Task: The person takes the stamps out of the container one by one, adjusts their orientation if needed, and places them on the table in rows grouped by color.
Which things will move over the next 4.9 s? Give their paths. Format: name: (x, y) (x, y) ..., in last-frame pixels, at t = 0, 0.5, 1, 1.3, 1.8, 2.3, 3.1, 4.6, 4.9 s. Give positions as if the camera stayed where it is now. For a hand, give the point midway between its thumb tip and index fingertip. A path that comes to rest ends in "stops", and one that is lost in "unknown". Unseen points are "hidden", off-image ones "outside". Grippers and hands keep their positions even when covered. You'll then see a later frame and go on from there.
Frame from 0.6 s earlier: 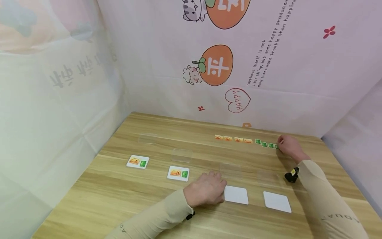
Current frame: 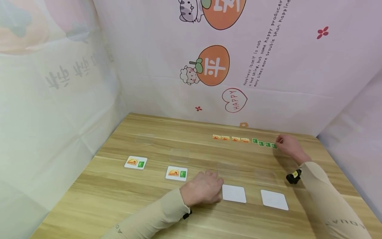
left hand: (222, 192) (221, 186) (219, 180) (218, 177) (214, 174) (209, 171) (196, 167) (179, 171) (177, 171)
right hand: (280, 144) (272, 142) (265, 143) (260, 144) (250, 149) (239, 155) (224, 159) (197, 170) (192, 169)

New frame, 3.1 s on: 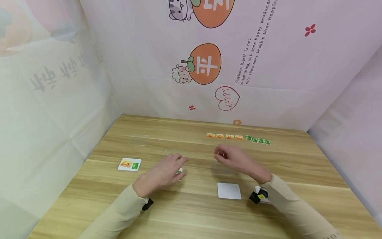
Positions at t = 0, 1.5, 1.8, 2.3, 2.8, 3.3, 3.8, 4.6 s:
left hand: (191, 166) (173, 171) (172, 171) (170, 173) stops
right hand: (218, 157) (192, 169) (187, 168) (180, 170) (177, 171) (176, 172) (176, 173) (178, 170)

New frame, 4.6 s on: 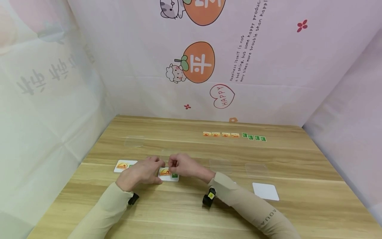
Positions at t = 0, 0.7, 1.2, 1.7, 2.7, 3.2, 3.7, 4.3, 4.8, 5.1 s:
orange stamp: (165, 171) (168, 170) (172, 164) (179, 154) (186, 146) (190, 143) (192, 141) (194, 138) stops
right hand: (174, 170) (177, 167) (181, 162) (187, 152) (193, 144) (198, 141) (200, 140) (202, 137) stops

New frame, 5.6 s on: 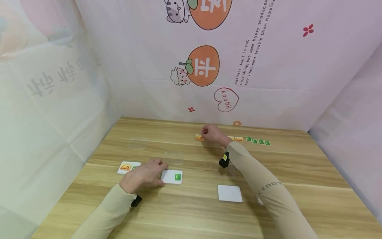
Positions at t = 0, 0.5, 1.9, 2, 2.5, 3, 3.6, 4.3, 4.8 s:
right hand: (207, 136) (208, 136) (208, 135) (208, 135) (208, 135) (203, 138) (200, 144) (194, 150) (191, 153)

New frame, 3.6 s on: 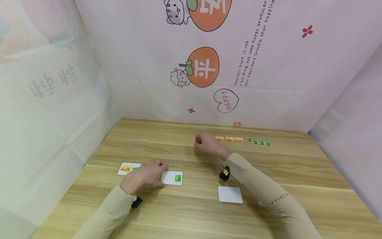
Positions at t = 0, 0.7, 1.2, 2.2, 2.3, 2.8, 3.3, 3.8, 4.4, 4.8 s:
right hand: (200, 145) (194, 150) (191, 154) (186, 162) (186, 163) (185, 166) (183, 172) (182, 176) stops

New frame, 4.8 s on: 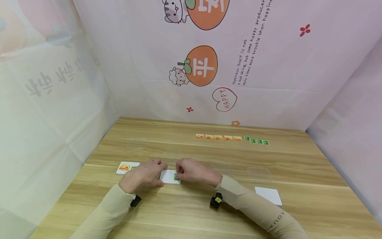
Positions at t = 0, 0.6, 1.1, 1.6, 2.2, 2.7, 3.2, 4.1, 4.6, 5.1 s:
green stamp: (177, 177) (177, 177) (177, 176) (179, 173) (188, 168) (194, 166) (199, 163) (209, 159) (215, 157) (219, 156)
right hand: (181, 176) (181, 174) (180, 174) (184, 171) (192, 167) (200, 165) (204, 162) (215, 158) (220, 156) (225, 155)

